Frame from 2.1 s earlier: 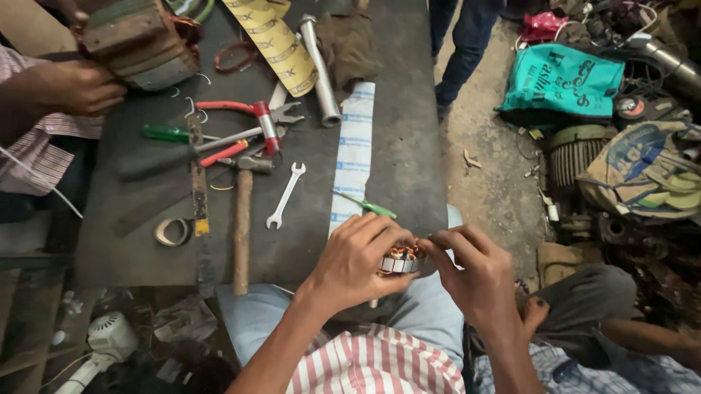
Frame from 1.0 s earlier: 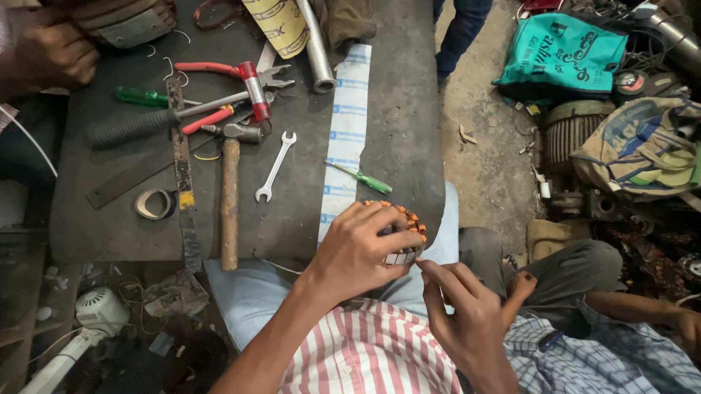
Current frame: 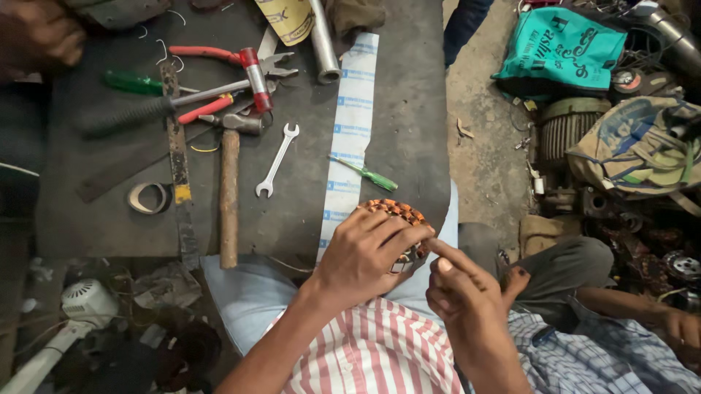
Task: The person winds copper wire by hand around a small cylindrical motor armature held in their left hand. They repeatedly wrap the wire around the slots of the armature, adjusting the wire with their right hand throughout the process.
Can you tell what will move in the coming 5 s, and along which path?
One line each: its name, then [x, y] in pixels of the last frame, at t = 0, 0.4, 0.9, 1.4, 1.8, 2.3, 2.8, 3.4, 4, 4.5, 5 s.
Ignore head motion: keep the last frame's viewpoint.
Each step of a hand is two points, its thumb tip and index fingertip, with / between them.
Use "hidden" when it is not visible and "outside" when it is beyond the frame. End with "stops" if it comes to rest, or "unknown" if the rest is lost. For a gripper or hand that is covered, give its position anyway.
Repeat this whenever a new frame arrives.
copper-wound motor armature with metal shaft: [394, 233] [395, 233] [395, 232] [394, 232] [393, 233] [384, 217] [385, 208] [382, 216] [383, 213] [379, 221] [392, 225]
left hand: [417, 264]/[427, 227] [410, 266]/[422, 219] [413, 266]/[415, 244] [403, 264]/[406, 240] [409, 253]/[406, 226] [394, 244]/[390, 202] [394, 214]/[393, 188] [393, 233]/[397, 200] [394, 227]/[392, 197] [394, 236]/[389, 202] [398, 247]/[396, 194]
right hand: [445, 267]/[428, 245] [455, 254]/[426, 232] [447, 288]/[423, 264] [458, 298]/[431, 272] [438, 297]/[417, 265] [425, 275]/[409, 241] [457, 293]/[445, 273] [405, 245]/[401, 243] [427, 220]/[432, 215] [419, 200]/[421, 188] [412, 181]/[425, 178]

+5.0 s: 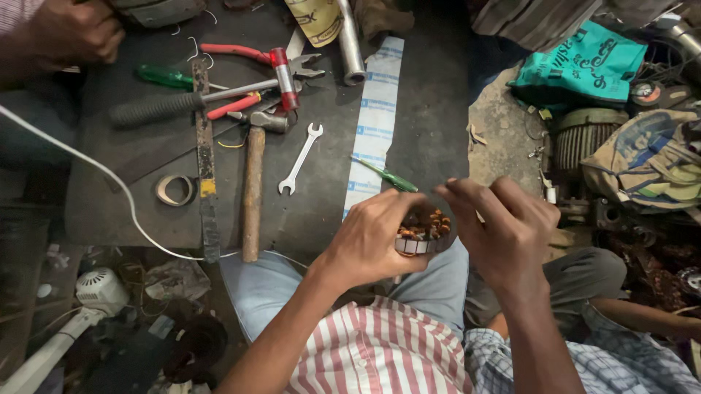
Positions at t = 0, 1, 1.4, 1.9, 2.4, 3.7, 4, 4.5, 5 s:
left hand: [423, 255]/[424, 202] [427, 250]/[426, 220] [430, 241]/[427, 211] [425, 243]/[426, 206] [424, 239]/[424, 208] [422, 242]/[413, 207] [417, 252]/[430, 217] [422, 251]/[422, 218] [425, 245]/[428, 219]
right hand: [442, 190]/[456, 187] [464, 261]/[479, 257] [446, 291]/[449, 274] [450, 285]/[442, 263] [456, 275]/[445, 253] [430, 201]/[430, 192] [425, 193]/[424, 182] [431, 199]/[434, 188] [440, 227]/[439, 221]

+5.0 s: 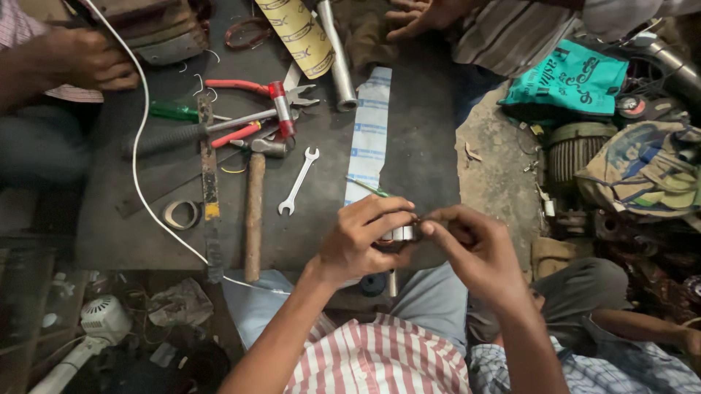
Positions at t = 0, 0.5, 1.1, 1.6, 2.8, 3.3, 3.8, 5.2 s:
copper-wound motor armature with metal shaft: [392, 232] [395, 225] [399, 224] [397, 231] [404, 227] [403, 222] [397, 210] [388, 215]
left hand: [411, 245]/[410, 219] [415, 239]/[394, 200] [412, 235]/[409, 209] [411, 239]/[408, 218] [410, 234]/[408, 209] [398, 215]/[398, 193] [394, 208]/[392, 187] [394, 214]/[391, 192]
right hand: [425, 227]/[425, 221] [436, 213]/[437, 212] [428, 251]/[426, 241] [428, 244]/[429, 239] [427, 275]/[414, 240] [444, 242]/[452, 220] [422, 232]/[428, 221] [414, 218]/[421, 210]

